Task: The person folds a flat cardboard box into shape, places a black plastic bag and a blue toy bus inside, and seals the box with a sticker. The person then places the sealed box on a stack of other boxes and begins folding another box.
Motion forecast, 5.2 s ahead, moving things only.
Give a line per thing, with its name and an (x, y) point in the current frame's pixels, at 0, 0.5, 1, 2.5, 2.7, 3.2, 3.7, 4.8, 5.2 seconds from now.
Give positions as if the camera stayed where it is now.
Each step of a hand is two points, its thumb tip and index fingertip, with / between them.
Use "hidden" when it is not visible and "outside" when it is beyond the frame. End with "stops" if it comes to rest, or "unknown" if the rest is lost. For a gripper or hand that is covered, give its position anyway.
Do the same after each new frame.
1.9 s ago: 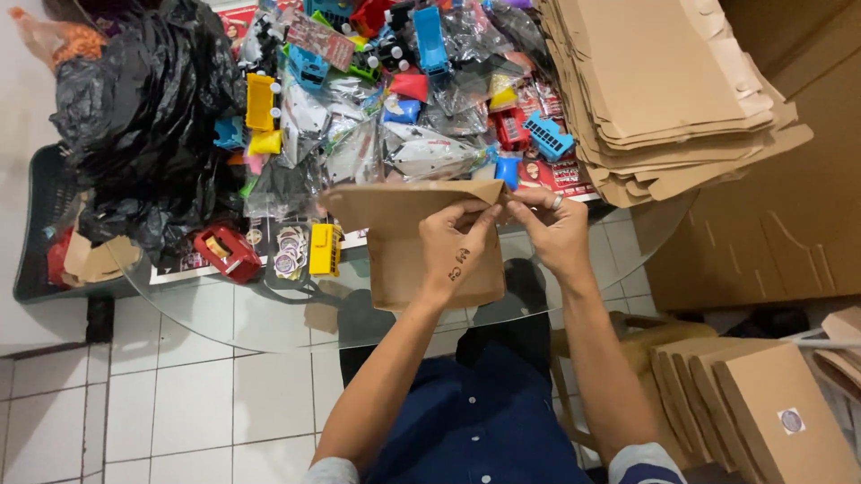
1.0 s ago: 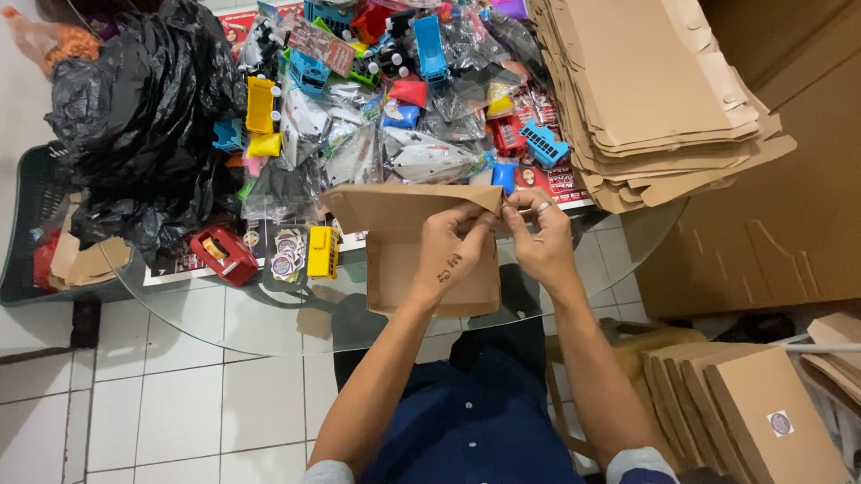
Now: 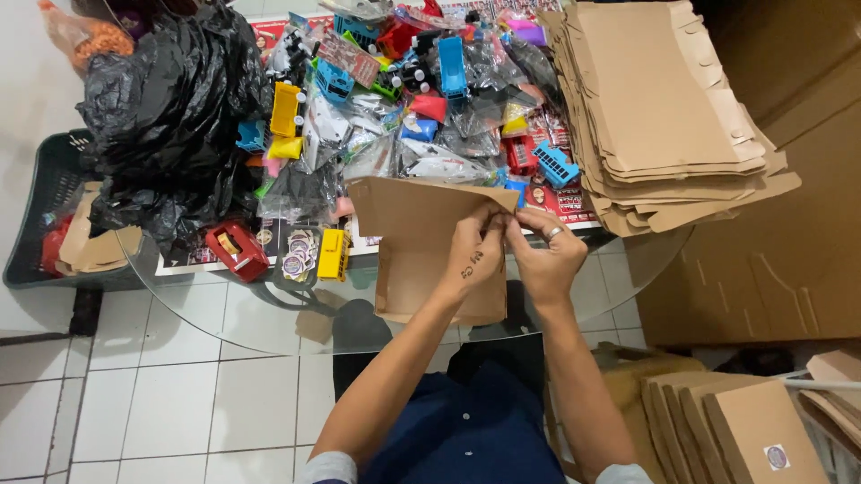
brown folding cardboard box: (430, 247) (449, 246) (444, 254) (480, 252) (477, 251) (473, 253) (477, 254) (477, 246) (479, 245)
left hand: (501, 212)/(514, 220) (385, 245)/(380, 229) (360, 213)/(368, 197) (388, 212)/(385, 198) (391, 212)/(385, 194) (392, 215)/(381, 194) (391, 220)/(380, 195) (407, 225)/(401, 217) (412, 224)/(403, 213)
right hand: (510, 216)/(514, 215) (531, 205)/(534, 189) (523, 197)/(522, 178) (396, 212)/(404, 220) (397, 216)/(400, 223) (401, 220)/(402, 227) (403, 222)/(404, 225) (410, 223)/(411, 235) (417, 222)/(411, 229)

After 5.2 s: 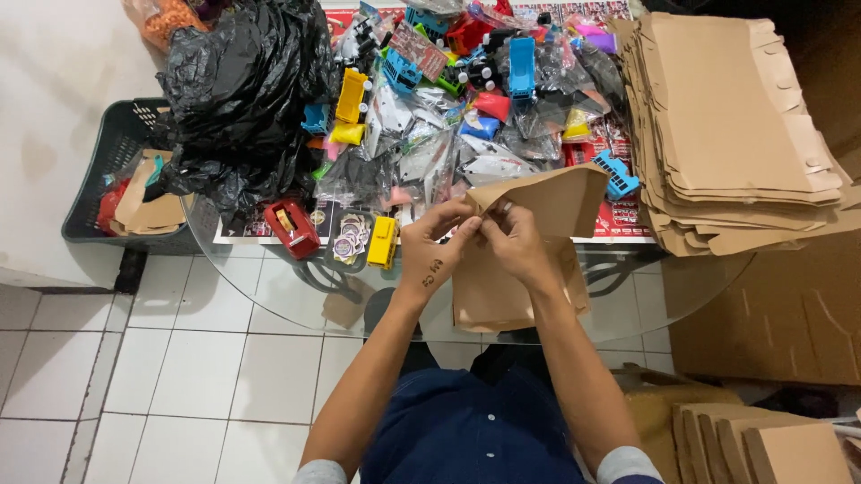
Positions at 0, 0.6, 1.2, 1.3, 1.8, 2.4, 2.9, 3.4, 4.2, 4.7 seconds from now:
brown folding cardboard box: (541, 246) (540, 243) (547, 249) (550, 250) (544, 252) (510, 239) (511, 232) (502, 225) (494, 199) (494, 199)
left hand: (479, 217)/(471, 205) (474, 212)/(469, 194) (484, 206)/(490, 182) (484, 207)/(490, 182) (487, 216)/(482, 170) (435, 229)/(413, 181) (425, 258)/(419, 228) (444, 272)/(438, 243) (417, 263)/(414, 239) (414, 266)/(414, 242)
right hand: (478, 217)/(472, 223) (470, 209)/(469, 220) (475, 204)/(479, 221) (476, 206)/(477, 224) (470, 205)/(473, 219) (547, 231)/(567, 221) (563, 239)/(566, 242) (544, 236)/(555, 226) (588, 224)/(588, 213) (606, 195)/(610, 168)

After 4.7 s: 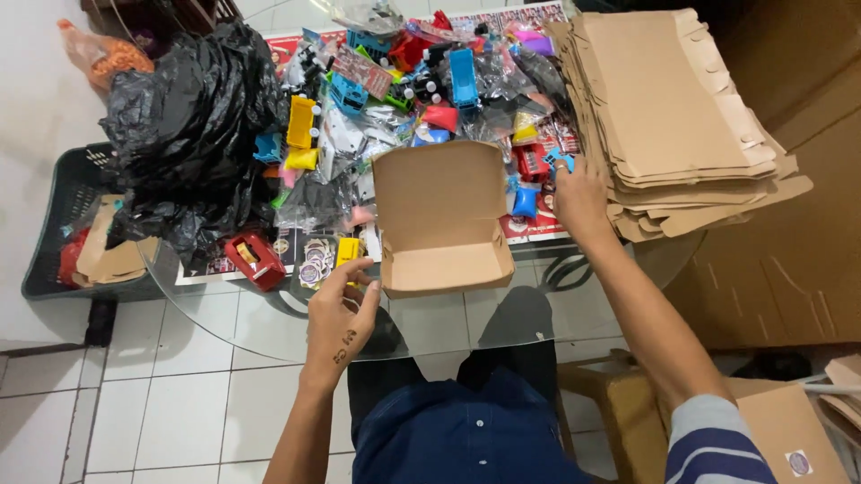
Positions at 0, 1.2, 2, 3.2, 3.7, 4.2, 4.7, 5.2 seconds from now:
blue toy bus body: (560, 160) (561, 219) (558, 219) (494, 248) (494, 253) (485, 260) (502, 207) (496, 222)
black toy chassis with white wheels: hidden hidden (412, 112) (437, 226) (438, 227) (444, 215) (449, 226) (446, 225)
left hand: (374, 285)/(372, 261) (388, 83)/(389, 95) (400, 103)/(390, 121) (418, 214)/(420, 219) (421, 216)/(420, 224) (442, 222)/(442, 219) (444, 235)/(447, 243) (443, 235)/(445, 241)
right hand: (560, 191)/(560, 165) (578, 204)/(550, 211) (555, 209)/(544, 207) (460, 233)/(454, 222) (459, 232)/(455, 224) (456, 221)/(455, 228) (500, 208)/(513, 161) (501, 266)/(488, 177)

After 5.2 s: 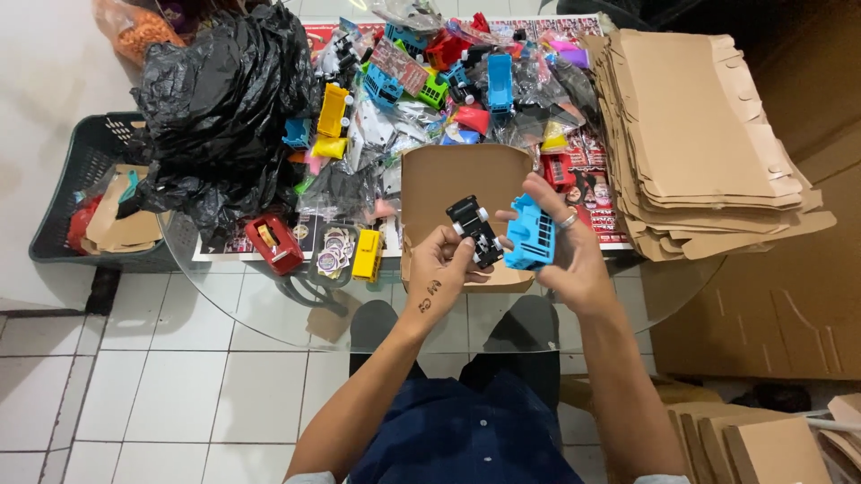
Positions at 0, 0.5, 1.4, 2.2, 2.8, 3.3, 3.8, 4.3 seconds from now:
blue toy bus body: (531, 234) (510, 233) (512, 231) (499, 245) (478, 240) (473, 257) (487, 278) (513, 253)
black toy chassis with white wheels: (475, 231) (475, 223) (488, 235) (491, 262) (476, 258) (467, 273) (477, 294) (498, 261)
left hand: (472, 241)/(473, 247) (479, 244)/(477, 249) (488, 254)/(487, 251) (486, 267)/(479, 219) (455, 253)/(458, 219) (456, 271)/(462, 229) (469, 283)/(481, 241) (260, 108)/(259, 96)
right hand: (531, 277)/(525, 187) (507, 255)/(510, 198) (491, 249)/(511, 215) (496, 277)/(501, 224) (491, 260)/(493, 224) (480, 273)/(473, 241) (461, 304)/(457, 267) (517, 242)/(487, 218)

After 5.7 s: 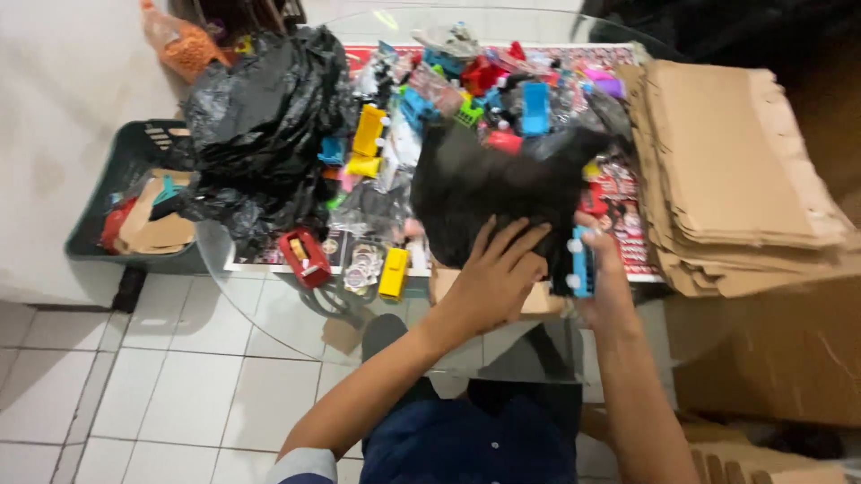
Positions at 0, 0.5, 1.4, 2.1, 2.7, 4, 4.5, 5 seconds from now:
blue toy bus body: (583, 261) (593, 258) (595, 248) (603, 253) (606, 253) (538, 234) (529, 204) hidden
small black plastic bag: (495, 195) (500, 232) (499, 248) (501, 245) (512, 248) (499, 239) (495, 202) (550, 205)
left hand: (538, 270)/(536, 268) (550, 313)/(548, 295) (482, 203)/(477, 194) (490, 208)/(488, 186) (498, 205)/(498, 203) (483, 278)/(476, 273) (496, 295)/(490, 300) (512, 302)/(494, 308)
right hand: (581, 228)/(567, 212) (563, 242)/(570, 208) (565, 229)/(567, 200) (574, 233)/(575, 201) (572, 253)/(580, 201) (509, 248)/(525, 209) (509, 215)/(518, 180) (517, 218)/(534, 200)

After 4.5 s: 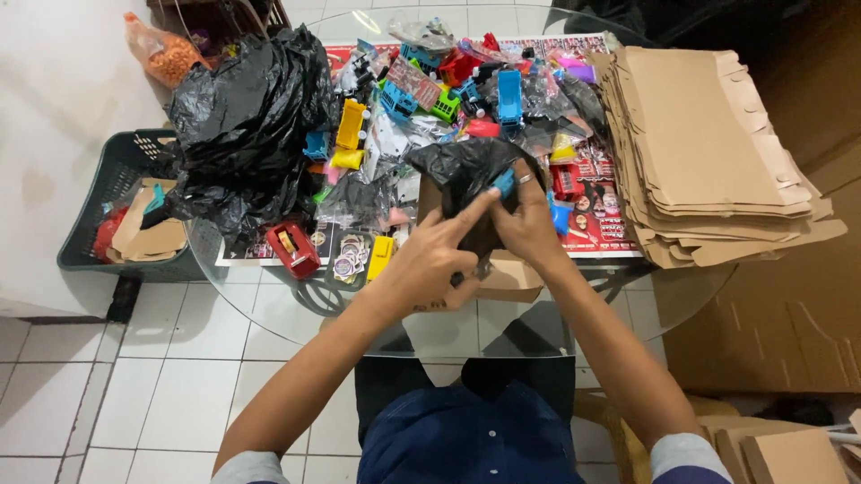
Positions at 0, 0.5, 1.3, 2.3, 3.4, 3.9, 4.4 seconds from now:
small black plastic bag: (471, 181) (521, 179) (487, 234) (485, 227) (482, 230) (479, 251) (482, 251)
left hand: (477, 270)/(471, 276) (488, 271)/(471, 278) (454, 184)/(433, 196) (430, 178)/(416, 138) (492, 213)/(482, 204) (464, 230)/(489, 222) (483, 244)/(485, 213)
right hand: (486, 195)/(493, 160) (493, 197)/(508, 179) (509, 216)/(540, 235) (533, 189)/(550, 179) (492, 236)/(478, 218) (479, 242)/(486, 201) (489, 234)/(483, 221)

